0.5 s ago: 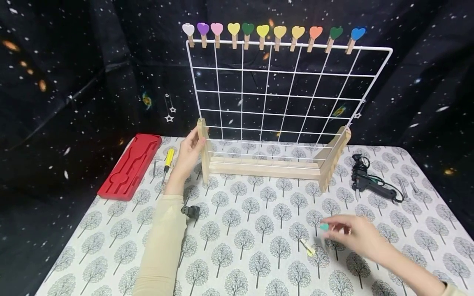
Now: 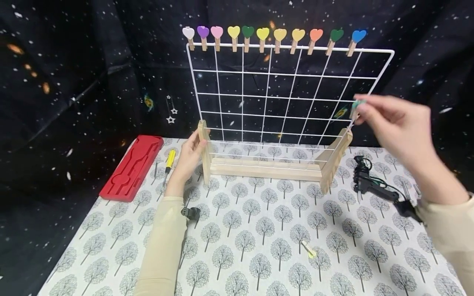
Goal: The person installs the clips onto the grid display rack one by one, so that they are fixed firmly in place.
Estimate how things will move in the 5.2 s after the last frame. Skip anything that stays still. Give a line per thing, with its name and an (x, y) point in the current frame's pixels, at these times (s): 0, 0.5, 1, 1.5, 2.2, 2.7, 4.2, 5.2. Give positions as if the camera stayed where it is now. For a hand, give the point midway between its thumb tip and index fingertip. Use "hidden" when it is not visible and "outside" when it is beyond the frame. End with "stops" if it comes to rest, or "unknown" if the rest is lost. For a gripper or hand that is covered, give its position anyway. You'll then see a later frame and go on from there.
teal heart wooden clip: (356, 108) (383, 35) (371, 43) stops
pale yellow heart wooden clip: (309, 250) (309, 250) (309, 250) (309, 250) (309, 250) (309, 250) (311, 249) (368, 101)
right hand: (352, 107) (380, 29) (371, 38) (367, 41) (362, 77) (304, 203) (305, 249) (367, 105)

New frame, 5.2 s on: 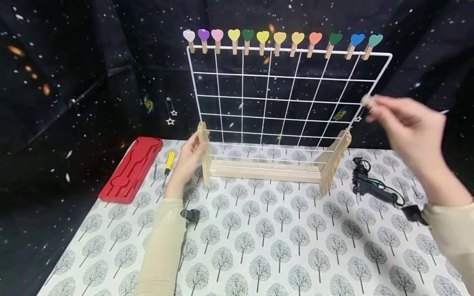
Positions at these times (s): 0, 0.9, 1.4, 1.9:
pale yellow heart wooden clip: (367, 104) (399, 44) (391, 49) (386, 50)
right hand: (366, 108) (402, 38) (395, 38) (389, 38)

